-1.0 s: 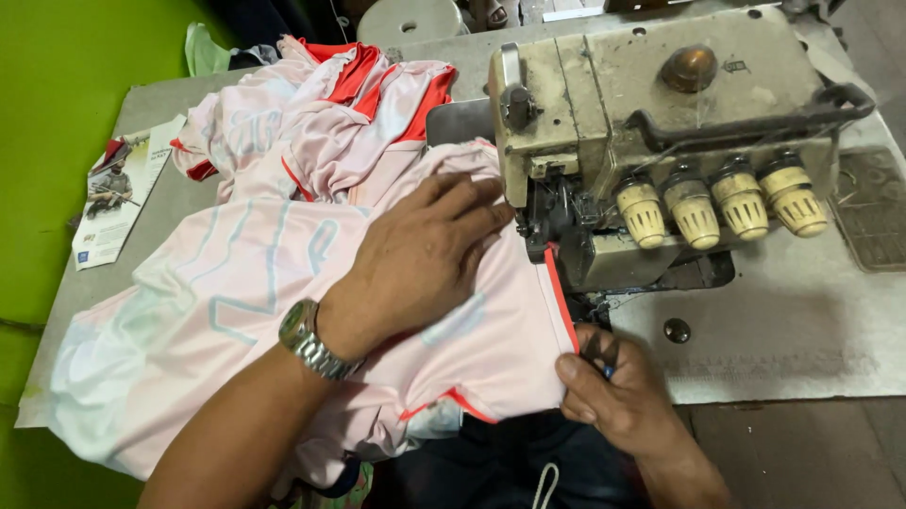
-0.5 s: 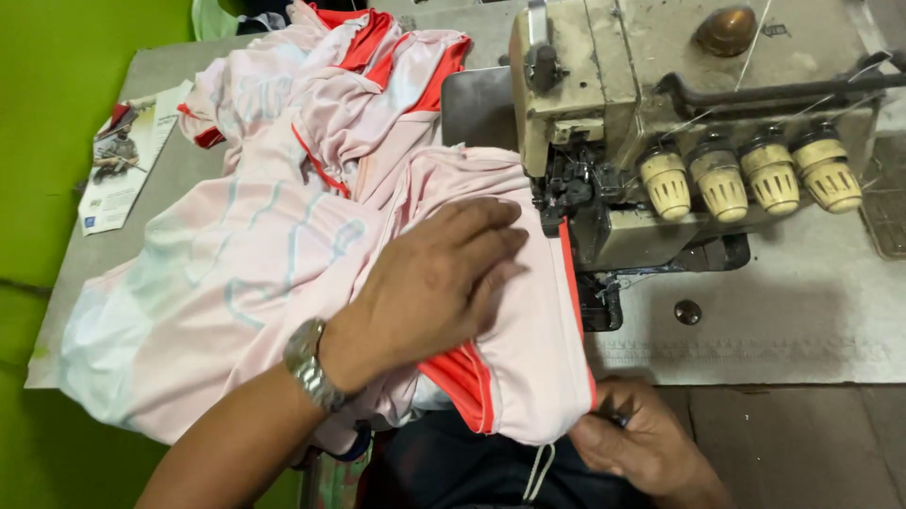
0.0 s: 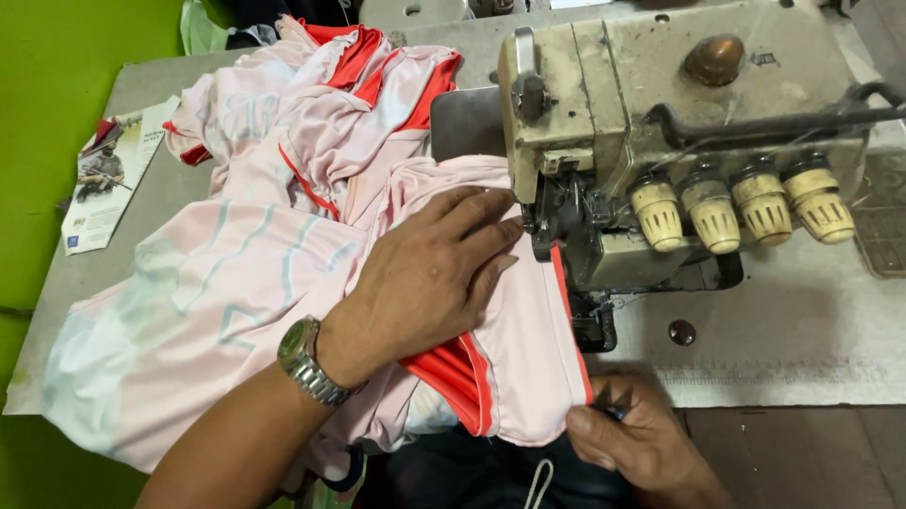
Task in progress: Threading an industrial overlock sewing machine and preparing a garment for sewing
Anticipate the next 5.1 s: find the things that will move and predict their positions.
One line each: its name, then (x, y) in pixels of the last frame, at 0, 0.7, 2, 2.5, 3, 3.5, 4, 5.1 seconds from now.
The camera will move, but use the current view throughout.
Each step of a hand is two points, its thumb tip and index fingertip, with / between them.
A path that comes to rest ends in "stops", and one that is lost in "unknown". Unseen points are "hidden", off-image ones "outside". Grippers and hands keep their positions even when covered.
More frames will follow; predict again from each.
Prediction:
pale pink jersey with red trim: (304, 314) (299, 328) (307, 323) (315, 318) (321, 296) (323, 294) (319, 315) (329, 298)
thread snips with red and blue handle: (612, 411) (602, 410) (580, 397) (607, 405) (595, 341) (580, 369) (593, 429) (592, 349)
left hand: (509, 254)/(523, 225) (511, 305)/(515, 262) (539, 314)/(533, 265) (504, 263)/(524, 220) (478, 184)/(475, 162) (227, 172)/(268, 122) (517, 314)/(537, 299) (490, 191)/(495, 172)
right hand: (566, 413)/(585, 449) (553, 426)/(551, 430) (529, 410)/(535, 405) (564, 422)/(567, 427) (560, 353)/(558, 366) (547, 380)/(547, 374) (543, 418)/(571, 459) (543, 344)/(564, 369)

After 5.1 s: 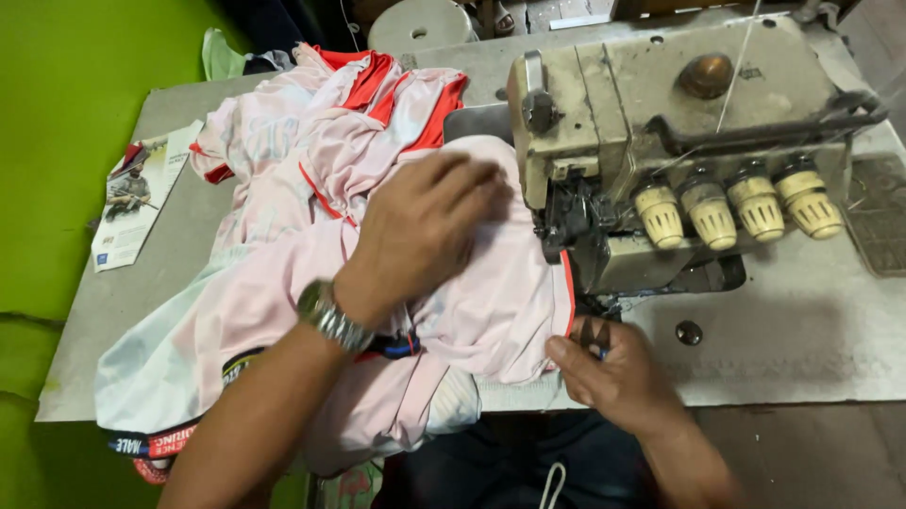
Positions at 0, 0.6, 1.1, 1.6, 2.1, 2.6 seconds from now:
pale pink jersey with red trim: (347, 304) (346, 324) (348, 312) (336, 295) (324, 314) (314, 340)
thread snips with red and blue handle: (596, 349) (631, 398) (617, 361) (617, 321) (621, 326) (625, 331)
left hand: (495, 200)/(500, 183) (527, 368)/(545, 352) (525, 350)/(549, 336) (509, 326)/(535, 260) (479, 225)/(476, 204) (476, 226)/(469, 226)
right hand: (549, 346)/(571, 369) (586, 385)/(580, 402) (575, 350)/(579, 364) (592, 315)/(580, 332) (569, 351)/(554, 336) (612, 342)/(615, 307)

